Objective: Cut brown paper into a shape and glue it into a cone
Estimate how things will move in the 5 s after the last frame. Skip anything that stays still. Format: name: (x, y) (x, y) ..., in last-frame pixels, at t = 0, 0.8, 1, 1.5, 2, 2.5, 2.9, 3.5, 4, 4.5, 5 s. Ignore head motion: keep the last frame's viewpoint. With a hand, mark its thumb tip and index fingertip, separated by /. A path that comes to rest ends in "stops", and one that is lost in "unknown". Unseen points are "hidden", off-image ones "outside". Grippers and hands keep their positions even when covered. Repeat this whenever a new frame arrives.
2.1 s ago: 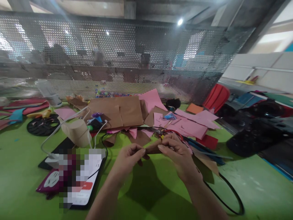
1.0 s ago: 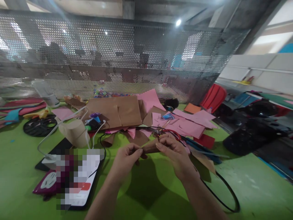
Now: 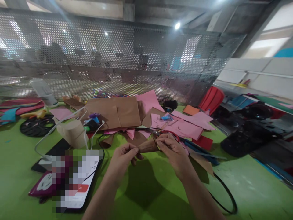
left hand: (140, 148)/(139, 154) (141, 149)/(142, 153) (137, 147)/(139, 150) (139, 147)/(139, 152) (138, 146)/(138, 151) (140, 148)/(141, 147) (142, 153)/(147, 142) (141, 150)/(143, 140) stops
right hand: (157, 141)/(155, 145) (157, 143)/(157, 150) (159, 140)/(162, 150) (160, 141)/(162, 149) (159, 142)/(158, 147) (155, 144)/(150, 144) (154, 145)/(150, 144) (157, 142)/(156, 148) (154, 146)/(153, 145) (151, 148)/(150, 147) (154, 146)/(154, 143)

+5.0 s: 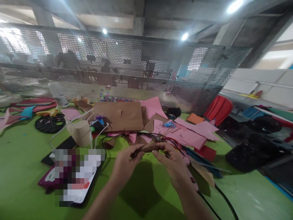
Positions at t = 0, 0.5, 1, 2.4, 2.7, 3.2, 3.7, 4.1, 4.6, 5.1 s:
brown paper cone: (148, 147) (148, 148) (149, 148) (148, 152) (144, 153) (140, 155) (139, 159) (139, 161) stops
pink hot glue gun: (188, 169) (188, 169) (188, 169) (188, 169) (188, 169) (177, 162) (183, 169) (186, 165) (173, 164) (172, 158)
left hand: (141, 152)/(145, 146) (142, 153)/(144, 146) (143, 154)/(145, 145) (140, 148)/(142, 144) (138, 144)/(138, 143) (136, 143)/(136, 144) (135, 146)/(136, 146) (136, 147)/(137, 148) stops
right hand: (153, 150)/(154, 148) (155, 149)/(154, 149) (157, 147)/(155, 149) (155, 151)/(155, 152) (151, 152)/(147, 154) (172, 155)/(171, 155) (181, 170)/(188, 172) (186, 169)/(186, 160) (176, 169)/(171, 160) (169, 163)/(171, 164)

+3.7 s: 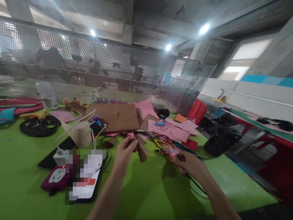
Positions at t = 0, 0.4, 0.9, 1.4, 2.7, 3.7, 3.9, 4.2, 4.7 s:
pink hot glue gun: (176, 156) (179, 152) (171, 149) (170, 145) (164, 145) (165, 145) (165, 145) (164, 145) (169, 145)
left hand: (139, 140)/(138, 141) (140, 141)/(139, 143) (141, 141)/(140, 143) (141, 142)/(141, 143) (142, 142)/(141, 145) (143, 142)/(142, 146) (143, 143)/(142, 146) (143, 143)/(142, 145) (140, 141)/(138, 142)
right hand: (173, 159)/(179, 160) (178, 156)/(177, 150) (172, 155)/(167, 150) (167, 151)/(167, 153) (162, 153)/(163, 153) (162, 153)/(164, 156) unknown

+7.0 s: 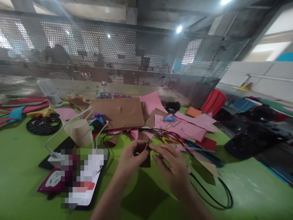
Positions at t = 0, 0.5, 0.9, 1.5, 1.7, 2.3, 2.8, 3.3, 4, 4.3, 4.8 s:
brown paper cone: (146, 157) (149, 162) (149, 163) stops
left hand: (153, 150)/(149, 146) (158, 156)/(156, 154) (158, 156)/(157, 156) (159, 156)/(154, 157) (160, 156)/(154, 159) (157, 157)/(153, 158) (156, 154)/(150, 155) (157, 156)/(151, 157) (157, 158)/(153, 159) (155, 157)/(152, 158) (155, 156)/(151, 156)
right hand: (156, 154)/(150, 146) (157, 149)/(156, 151) (158, 150)/(156, 151) (158, 150)/(161, 156) (157, 150)/(161, 156) (156, 152)/(156, 154) (155, 152)/(154, 152) (156, 153)/(157, 155) (157, 154)/(158, 156) (156, 153)/(157, 154) (156, 152)/(155, 152)

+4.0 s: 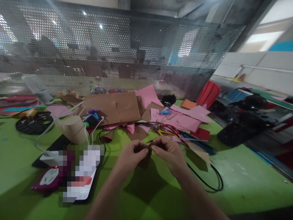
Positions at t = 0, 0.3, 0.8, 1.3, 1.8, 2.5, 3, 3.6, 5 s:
brown paper cone: (146, 158) (146, 157) (146, 156) (141, 148) (151, 146) (148, 144) (148, 143) (149, 138) (151, 139)
left hand: (152, 150)/(148, 151) (151, 149)/(148, 150) (150, 148)/(147, 148) (140, 137)/(137, 139) (152, 151)/(149, 136) (148, 143)/(145, 135) (148, 144)/(145, 135) (136, 134)/(136, 138) (138, 138)/(138, 142)
right hand: (152, 146)/(154, 148) (152, 145)/(153, 147) (152, 144)/(151, 145) (144, 155)/(144, 142) (155, 144)/(155, 141) (155, 140)/(155, 143) (155, 139)/(156, 145) (156, 140)/(157, 146) (157, 139)/(152, 137)

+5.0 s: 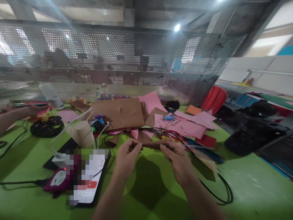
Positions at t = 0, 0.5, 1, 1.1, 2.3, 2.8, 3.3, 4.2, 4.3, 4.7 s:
brown paper cone: (155, 145) (155, 144) (155, 143) (155, 143) (157, 142) (156, 141) (155, 147) (148, 136) stops
left hand: (142, 143)/(142, 148) (146, 144)/(146, 152) (147, 145)/(147, 151) (147, 146)/(147, 151) (148, 147)/(149, 153) (146, 146)/(147, 152) (147, 149)/(148, 155) (141, 142)/(142, 147) stops
right hand: (160, 145)/(156, 143) (159, 146)/(158, 149) (160, 146)/(157, 148) (160, 146)/(156, 148) (163, 143)/(160, 146) (162, 143)/(160, 139) (152, 150)/(150, 148) (165, 144)/(164, 147) (168, 144)/(167, 147) (172, 146)/(172, 149)

